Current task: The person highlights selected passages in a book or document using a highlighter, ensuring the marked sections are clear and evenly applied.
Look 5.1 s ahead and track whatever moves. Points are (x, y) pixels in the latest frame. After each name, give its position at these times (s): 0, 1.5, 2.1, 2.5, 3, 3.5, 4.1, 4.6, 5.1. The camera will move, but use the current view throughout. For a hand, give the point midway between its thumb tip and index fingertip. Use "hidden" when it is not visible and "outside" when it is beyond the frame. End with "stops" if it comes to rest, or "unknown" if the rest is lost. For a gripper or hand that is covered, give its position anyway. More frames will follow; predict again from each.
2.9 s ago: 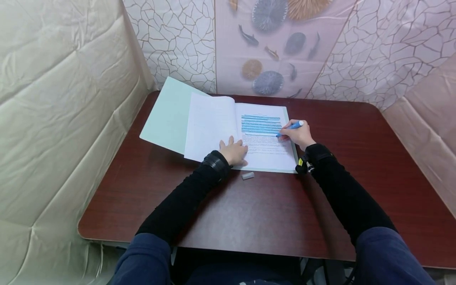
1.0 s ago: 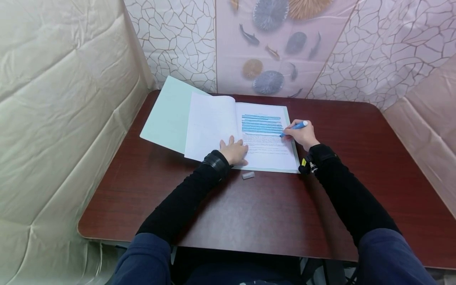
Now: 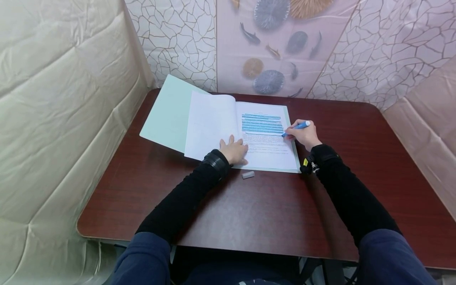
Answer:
blue highlighter: (297, 128) (299, 129) (284, 124) (262, 126) (260, 128) (259, 127) stops
right hand: (292, 131) (294, 131) (278, 124) (257, 126) (255, 128) stops

